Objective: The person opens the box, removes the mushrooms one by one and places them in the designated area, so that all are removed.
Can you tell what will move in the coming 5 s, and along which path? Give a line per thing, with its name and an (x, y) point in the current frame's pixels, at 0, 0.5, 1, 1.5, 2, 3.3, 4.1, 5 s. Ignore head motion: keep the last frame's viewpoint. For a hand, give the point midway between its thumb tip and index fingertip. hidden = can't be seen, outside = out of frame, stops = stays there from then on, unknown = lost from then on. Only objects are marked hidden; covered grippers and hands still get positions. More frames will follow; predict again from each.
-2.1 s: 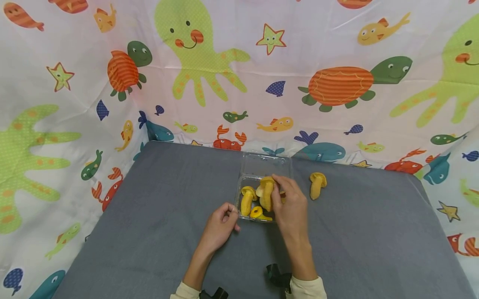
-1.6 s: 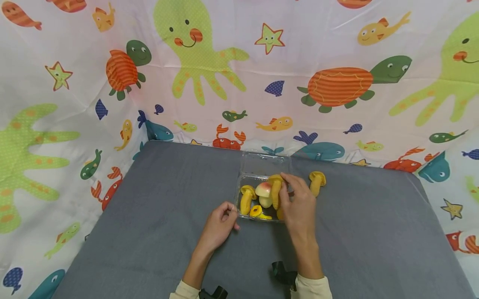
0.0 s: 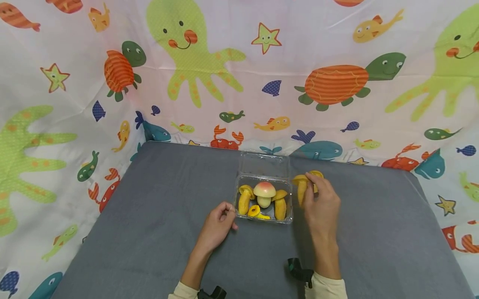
yellow toy mushroom: (302, 189) (312, 189) (321, 187) (327, 185) (334, 183) (338, 184) (336, 187) (332, 185)
right hand: (309, 178) (321, 178) (329, 176) (335, 175) (342, 173) (346, 175) (343, 177) (339, 175)

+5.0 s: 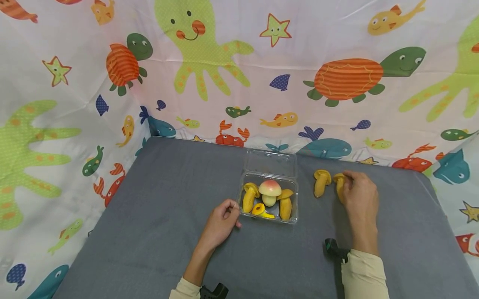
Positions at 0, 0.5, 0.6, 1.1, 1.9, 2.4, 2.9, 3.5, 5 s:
right hand: (347, 176) (346, 176) (346, 177) (347, 176) (319, 171) (307, 168) (287, 180) (272, 189) (270, 189)

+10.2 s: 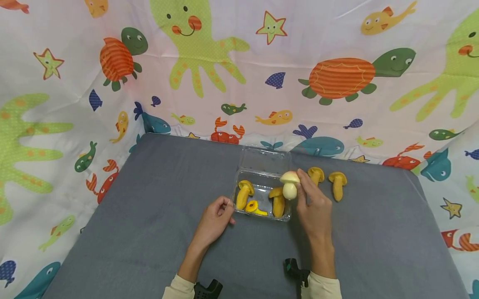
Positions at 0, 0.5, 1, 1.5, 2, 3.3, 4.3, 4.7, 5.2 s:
cream toy mushroom with red-topped cap: (290, 184) (293, 185) (300, 185) (304, 185) (314, 187) (338, 189) (352, 190) (357, 189) (359, 190)
right hand: (299, 178) (302, 178) (310, 178) (314, 178) (324, 179) (348, 181) (362, 182) (367, 180) (368, 180)

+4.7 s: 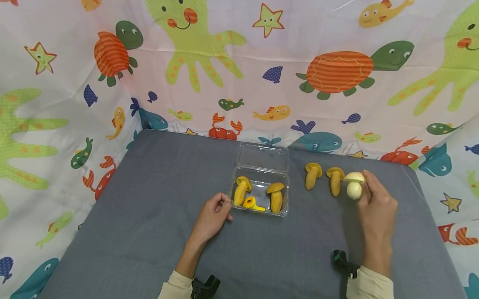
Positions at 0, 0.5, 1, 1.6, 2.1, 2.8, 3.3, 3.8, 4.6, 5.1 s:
right hand: (365, 176) (366, 175) (366, 177) (362, 174) (362, 176) (364, 180) (370, 181) (355, 176) (344, 170) (344, 169)

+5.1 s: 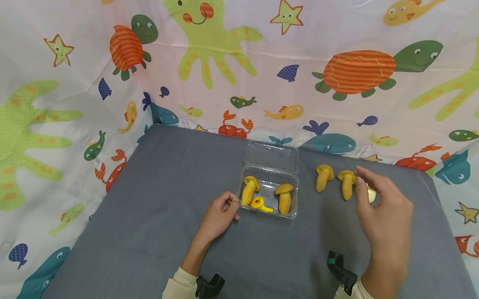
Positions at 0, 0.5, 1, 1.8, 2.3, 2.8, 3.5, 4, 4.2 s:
right hand: (359, 173) (347, 172) (317, 173) (278, 180) (271, 181) (267, 181) (260, 180) (255, 179) (254, 179)

